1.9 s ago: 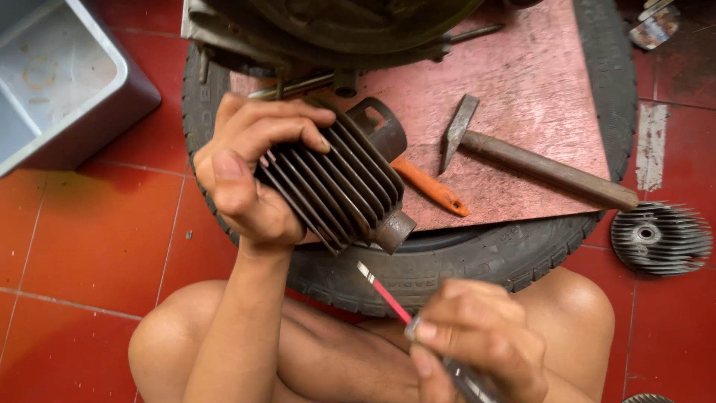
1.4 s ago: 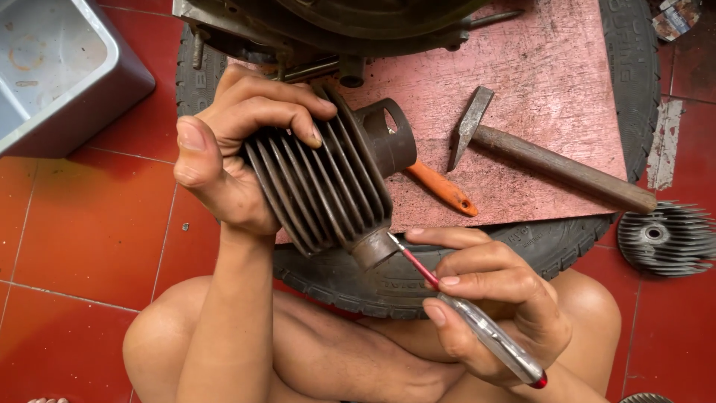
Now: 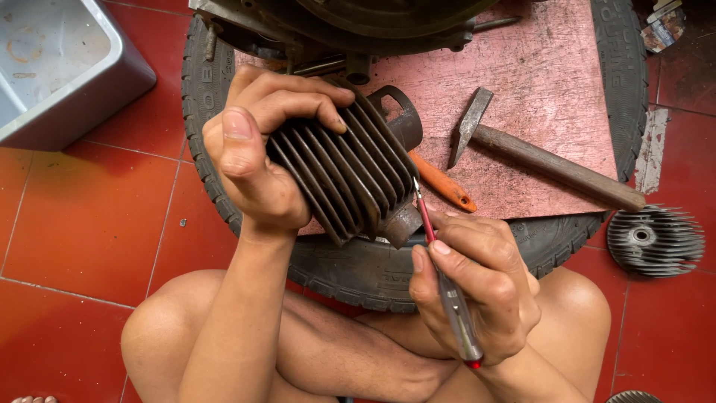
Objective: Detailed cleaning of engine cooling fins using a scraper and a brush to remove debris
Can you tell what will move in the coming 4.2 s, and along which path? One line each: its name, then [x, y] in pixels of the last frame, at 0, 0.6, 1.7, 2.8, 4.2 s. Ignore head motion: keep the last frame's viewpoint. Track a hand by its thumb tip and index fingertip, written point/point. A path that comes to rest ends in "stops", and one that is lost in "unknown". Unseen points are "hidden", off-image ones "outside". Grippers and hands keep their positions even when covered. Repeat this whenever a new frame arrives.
dark finned engine cylinder: [341, 166] [340, 161] [348, 158] [357, 163] [361, 157]
red screwdriver with clear handle: [445, 278] [457, 280] [451, 294] [450, 271] [443, 280]
left hand: [238, 127]/[341, 127] [231, 128]/[328, 126] [255, 130]/[343, 128] [283, 160]/[354, 136] [306, 168]/[361, 131]
right hand: [411, 251]/[442, 257] [418, 264]/[451, 258] [414, 278]/[445, 270] [408, 252]/[434, 246] [404, 253]/[430, 254]

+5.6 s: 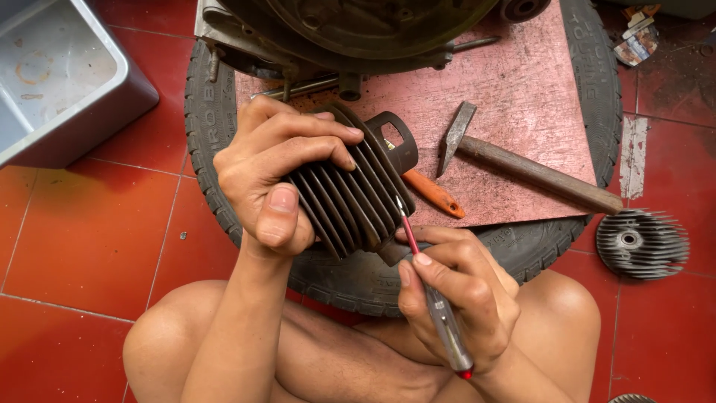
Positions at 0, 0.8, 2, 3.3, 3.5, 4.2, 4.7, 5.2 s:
dark finned engine cylinder: [347, 181] [350, 183] [368, 186] [351, 190] [352, 189] [342, 186] [330, 181] [336, 177]
red screwdriver with clear handle: [431, 291] [433, 304] [450, 302] [463, 309] [447, 303] [465, 280] [453, 284] [494, 265]
left hand: [302, 198]/[351, 161] [304, 190]/[352, 167] [349, 200]/[384, 180] [295, 203]/[347, 174] [303, 204]/[352, 175] [279, 186]/[338, 162] [244, 153]/[323, 142] [243, 145]/[324, 139]
right hand: [398, 263]/[422, 263] [399, 277]/[420, 274] [423, 272]/[439, 276] [429, 290]/[455, 283] [412, 279]/[431, 274] [430, 270]/[452, 262] [425, 279]/[445, 273] [464, 250]/[491, 243]

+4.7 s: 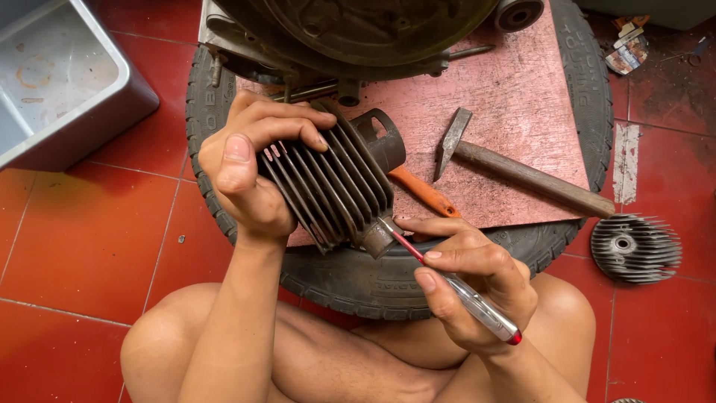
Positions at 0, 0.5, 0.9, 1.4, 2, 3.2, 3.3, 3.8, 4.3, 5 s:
dark finned engine cylinder: [329, 179] [335, 175] [368, 170] [375, 167] [369, 163] [328, 177] [326, 176] [327, 183] [329, 181] [334, 181]
red screwdriver with clear handle: [449, 280] [488, 262] [536, 225] [484, 258] [487, 259] [455, 270] [450, 273] [425, 292] [405, 303] [403, 302]
left hand: [247, 150]/[323, 143] [247, 143]/[323, 139] [353, 177]/[367, 152] [372, 184]/[364, 159] [361, 185]/[354, 160] [262, 147]/[300, 146] [261, 143]/[298, 145] [252, 140]/[308, 145] [252, 131]/[312, 141] [262, 148]/[319, 147]
right hand: [421, 276]/[441, 269] [459, 247]/[485, 240] [518, 210]/[538, 199] [455, 254]/[475, 244] [463, 239]/[492, 237] [415, 266]/[438, 253] [409, 267]/[433, 255] [385, 282]/[413, 269] [370, 276]/[398, 281] [369, 278]/[394, 283]

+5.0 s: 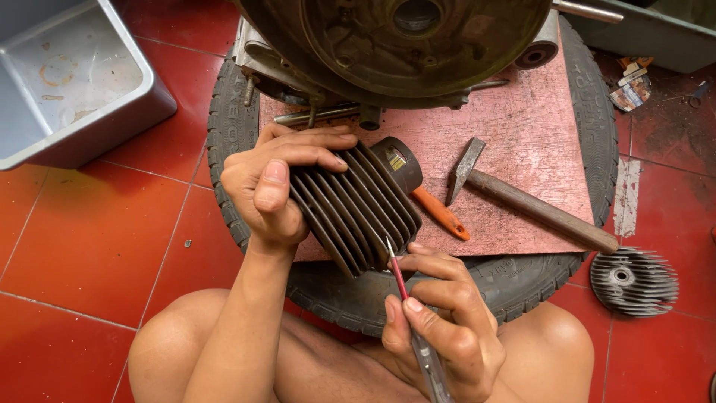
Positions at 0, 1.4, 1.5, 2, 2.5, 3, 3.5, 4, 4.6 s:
red screwdriver with clear handle: [416, 329] [426, 329] [423, 330] [412, 326] [463, 296] [529, 280] [474, 305] [444, 329] [418, 336]
left hand: [288, 172]/[339, 171] [284, 169]/[339, 169] [278, 168]/[336, 168] [292, 180]/[341, 174] [303, 191]/[351, 185] [290, 181]/[345, 182] [257, 151]/[323, 157] [255, 148]/[321, 157] [264, 154]/[329, 158]
right hand: [382, 303]/[410, 310] [396, 312]/[421, 311] [389, 312]/[416, 312] [378, 300]/[403, 308] [430, 279]/[455, 274] [503, 259]/[521, 257] [436, 297]/[462, 290] [401, 308]/[434, 307] [380, 304]/[414, 317]

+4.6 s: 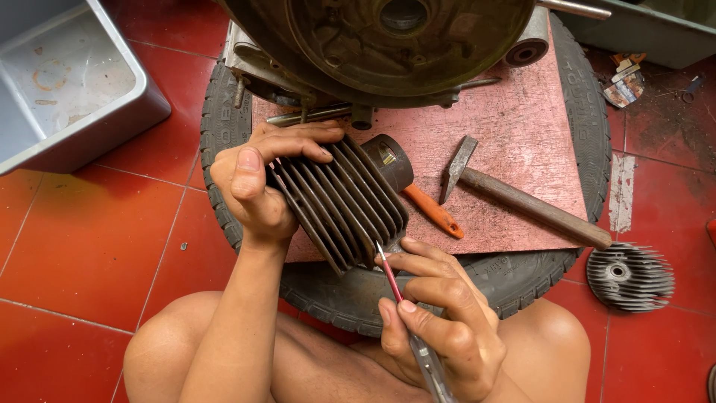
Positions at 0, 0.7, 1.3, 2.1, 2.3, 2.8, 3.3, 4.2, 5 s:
dark finned engine cylinder: [340, 201] [347, 206] [342, 203] [345, 206] [346, 208] [349, 205] [354, 215] [350, 206] [330, 197]
red screwdriver with clear handle: [413, 332] [407, 325] [425, 336] [413, 327] [415, 323] [407, 334] [417, 306] [425, 296] [432, 326]
left hand: [258, 155]/[323, 159] [278, 171]/[334, 170] [264, 154]/[326, 158] [281, 177]/[332, 170] [276, 173]/[333, 174] [283, 179]/[334, 174] [302, 205]/[345, 195] [283, 176]/[339, 177] [238, 144]/[308, 152]
right hand: [376, 302]/[408, 314] [365, 298]/[391, 309] [384, 316]/[417, 321] [370, 301]/[397, 307] [374, 300]/[398, 302] [373, 305]/[397, 313] [377, 287]/[399, 292] [400, 308]/[411, 277] [415, 338]/[435, 331]

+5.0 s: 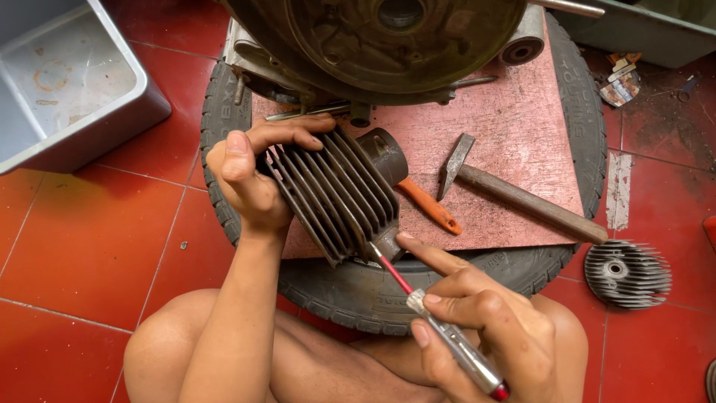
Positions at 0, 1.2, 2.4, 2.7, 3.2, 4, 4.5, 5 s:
red screwdriver with clear handle: [436, 320] [394, 319] [409, 333] [393, 330] [415, 328] [414, 311] [396, 294] [403, 274]
left hand: [244, 140]/[312, 148] [231, 139]/[310, 150] [234, 137]/[311, 145] [232, 134]/[308, 141] [244, 139]/[314, 148] [262, 152]/[328, 158] [239, 140]/[313, 146] [244, 136]/[317, 147]
right hand: [419, 332]/[440, 324] [374, 318]/[386, 314] [389, 333]/[407, 344] [372, 325]/[385, 336] [395, 332]/[416, 330] [394, 319]/[405, 311] [377, 292]/[394, 298] [387, 289]/[409, 287]

